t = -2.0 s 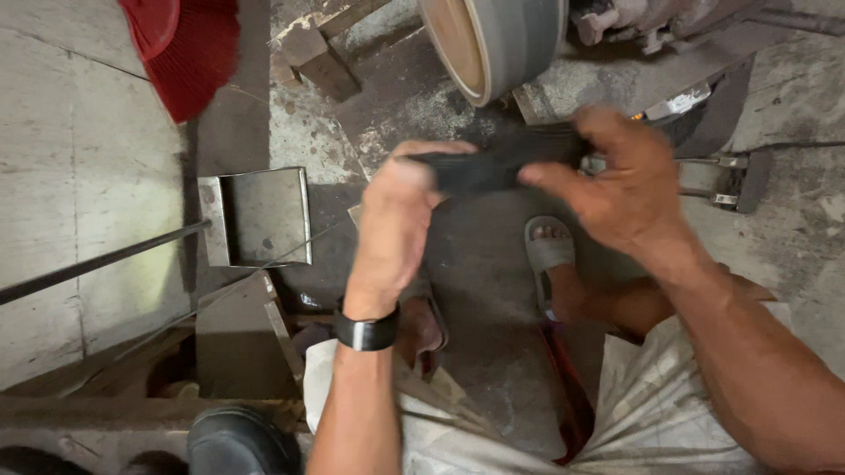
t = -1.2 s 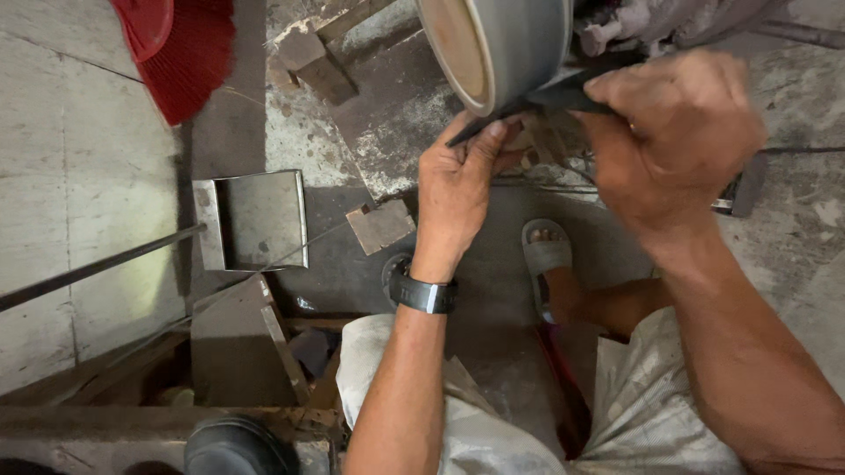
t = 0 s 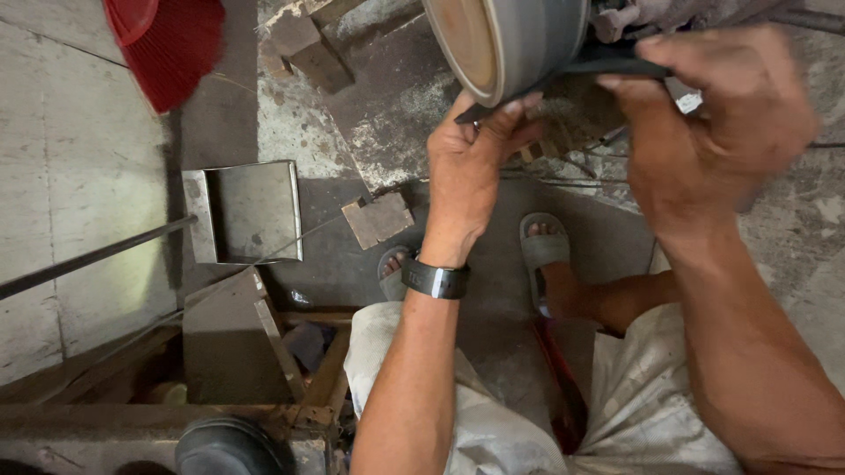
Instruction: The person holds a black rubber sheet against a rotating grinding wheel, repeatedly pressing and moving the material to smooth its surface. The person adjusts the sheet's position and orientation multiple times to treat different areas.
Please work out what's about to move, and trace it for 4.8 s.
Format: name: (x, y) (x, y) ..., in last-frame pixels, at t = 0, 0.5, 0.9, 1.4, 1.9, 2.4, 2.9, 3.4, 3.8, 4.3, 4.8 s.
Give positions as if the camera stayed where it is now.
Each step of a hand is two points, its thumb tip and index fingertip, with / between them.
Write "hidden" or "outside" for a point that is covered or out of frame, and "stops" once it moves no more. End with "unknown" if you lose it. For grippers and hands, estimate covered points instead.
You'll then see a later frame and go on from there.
black rubber sheet: (565, 71) (546, 81) (534, 84) (524, 92) (523, 92) (521, 97) (530, 94) (535, 103) (533, 95) stops
left hand: (514, 105)/(515, 82) (501, 111)/(498, 81) (486, 112)/(472, 73) (473, 121)/(458, 82) (476, 126)/(467, 91) (474, 128)/(467, 91) (438, 130)/(463, 91) (447, 119)/(468, 99) (455, 116)/(475, 97) (460, 127)/(479, 108) (461, 131)/(480, 107)
right hand: (623, 49)/(655, 48) (591, 66)/(647, 72) (568, 62)/(618, 63) (554, 72)/(631, 65) (539, 72)/(626, 59) (534, 82)/(626, 63) (527, 91)/(624, 47) (538, 113)/(604, 66) (546, 91)/(620, 66) (538, 80)/(627, 73) (534, 85)/(629, 74)

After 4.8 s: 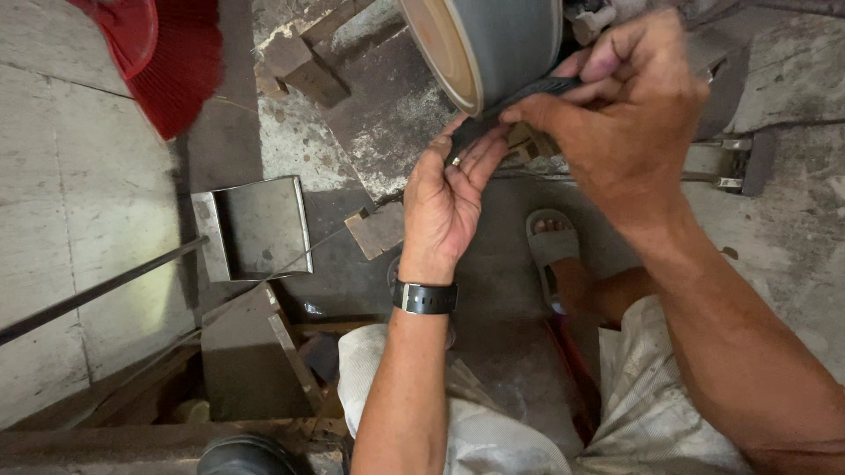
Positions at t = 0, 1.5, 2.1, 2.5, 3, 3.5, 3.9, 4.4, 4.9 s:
black rubber sheet: (512, 102) (512, 92) (510, 91) (523, 102) (544, 112) (542, 89) (527, 97) (541, 123) (522, 130)
left hand: (448, 140)/(467, 115) (415, 157)/(449, 102) (422, 133)/(440, 140) (423, 131)/(438, 141) (421, 124)/(466, 135) (373, 125)/(445, 140) (357, 124)/(446, 87) (423, 119)/(438, 116) (476, 156)/(452, 173)
right hand: (514, 92)/(605, 76) (550, 62)/(611, 37) (564, 65)/(607, 64) (548, 101)/(590, 91) (559, 153)/(561, 146) (525, 107)/(524, 120) (509, 117)/(496, 132) (513, 166)/(517, 179) (605, 116)/(681, 56)

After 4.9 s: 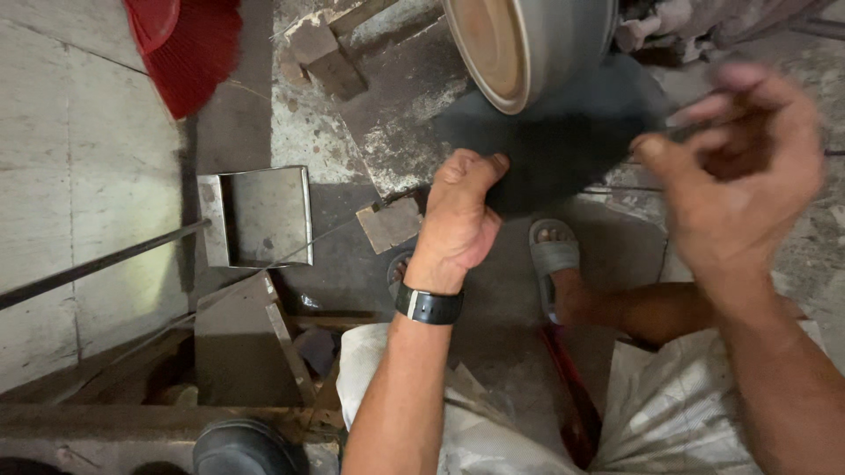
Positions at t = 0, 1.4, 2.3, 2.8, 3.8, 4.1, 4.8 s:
black rubber sheet: (554, 139) (583, 134) (583, 178) (558, 138) (605, 132) (601, 118) (599, 114)
left hand: (505, 160)/(481, 175) (411, 117)/(495, 93) (417, 125)/(521, 94) (394, 105)/(475, 71) (413, 117)/(508, 86) (411, 115)/(508, 85) (414, 112)/(502, 99)
right hand: (643, 130)/(726, 78) (594, 162)/(585, 155) (604, 235)/(594, 222) (573, 163)/(563, 153) (626, 167)/(626, 143) (615, 140)/(607, 122) (588, 145)/(576, 137)

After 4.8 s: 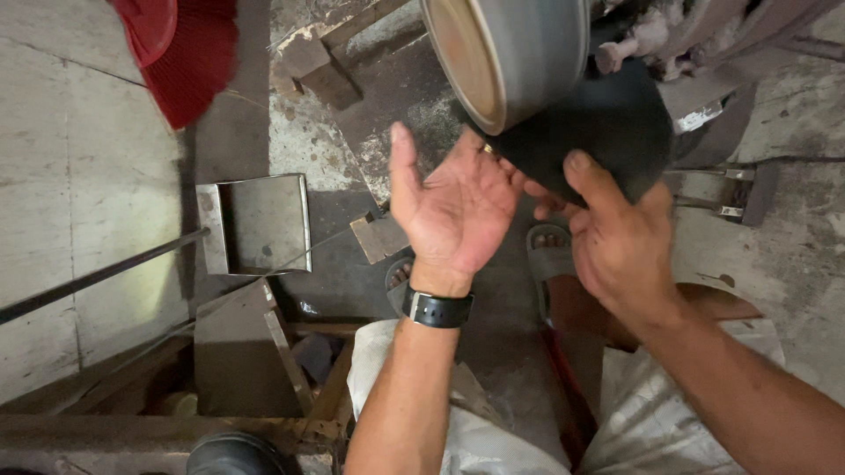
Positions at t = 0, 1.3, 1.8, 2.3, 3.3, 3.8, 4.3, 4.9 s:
black rubber sheet: (581, 129) (502, 166) (494, 169) (545, 165) (529, 153) (528, 179) (509, 214) (451, 147)
left hand: (396, 129)/(483, 117) (439, 161)/(457, 126) (437, 164)/(457, 133) (490, 171)/(503, 134) (483, 178)/(489, 148) (483, 215)/(497, 168) (444, 180)/(446, 161) (405, 141)/(417, 135)
right hand: (572, 159)/(561, 151) (535, 157)/(590, 186) (531, 153)/(581, 181) (539, 194)/(539, 155) (522, 185)/(522, 158) (531, 229)/(549, 244) (550, 217)/(552, 199) (478, 162)/(497, 154)

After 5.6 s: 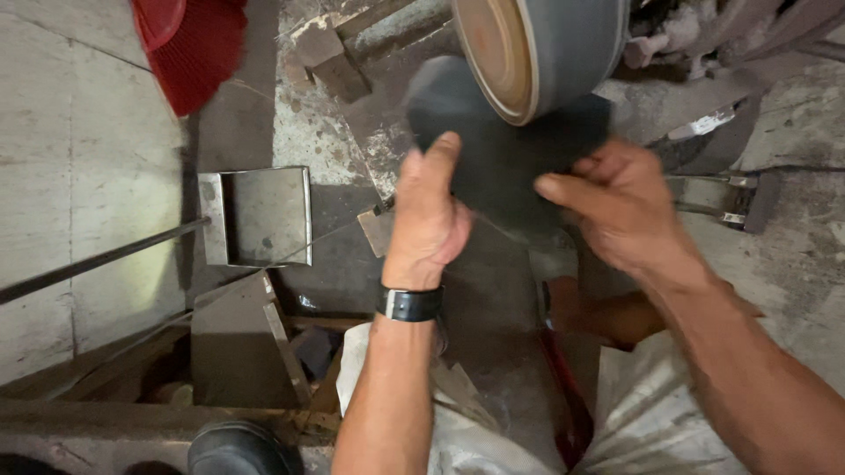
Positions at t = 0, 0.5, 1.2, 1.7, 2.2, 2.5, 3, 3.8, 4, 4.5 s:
black rubber sheet: (508, 152) (560, 180) (551, 152) (560, 189) (522, 198) (503, 169) (560, 187) (500, 183) (480, 162) (480, 150)
left hand: (458, 128)/(477, 122) (506, 150)/(511, 118) (470, 135)/(475, 89) (497, 168)/(521, 132) (480, 149)/(500, 132) (446, 136)/(461, 106) (503, 151)/(500, 121) (458, 157)/(470, 156) (425, 124)/(463, 104) (433, 115)/(456, 121)
right hand: (554, 189)/(575, 176) (542, 211)/(534, 169) (526, 182)/(514, 160) (677, 263)/(589, 227) (575, 186)/(576, 210) (574, 144)/(567, 119) (615, 193)/(621, 184) (549, 221)/(538, 207) (530, 201)/(575, 220) (532, 176)/(557, 196)

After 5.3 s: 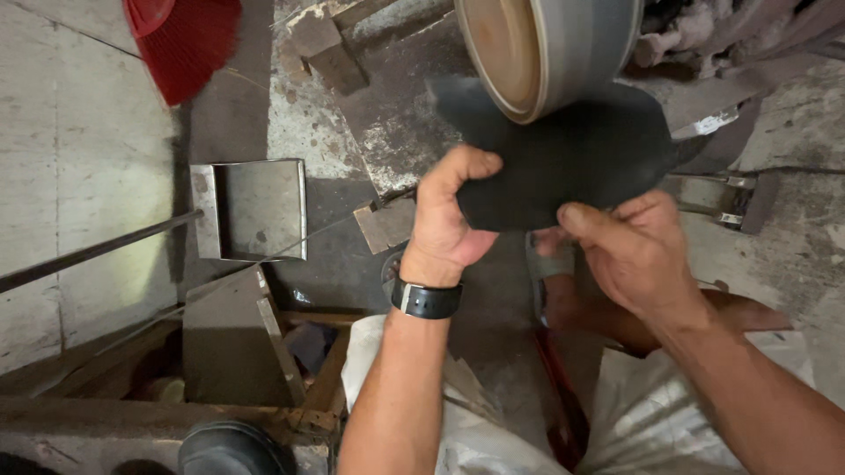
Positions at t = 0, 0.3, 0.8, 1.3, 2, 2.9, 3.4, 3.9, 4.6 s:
black rubber sheet: (554, 156) (541, 182) (500, 136) (548, 157) (551, 198) (570, 236) (571, 241) (572, 249) (599, 149)
left hand: (492, 160)/(488, 164) (490, 201)/(454, 200) (391, 124)/(433, 98) (430, 138)/(452, 117) (474, 160)/(455, 178) (507, 200)/(486, 232) (467, 221)/(492, 187) (495, 261)/(495, 242) (487, 182)/(499, 124)
right hand: (562, 210)/(555, 227) (593, 196)/(623, 226) (561, 142)/(538, 144) (605, 182)/(593, 132) (612, 227)/(596, 229) (630, 216)/(605, 241) (603, 208)/(585, 197) (612, 217)/(586, 200) (645, 176)/(653, 143)

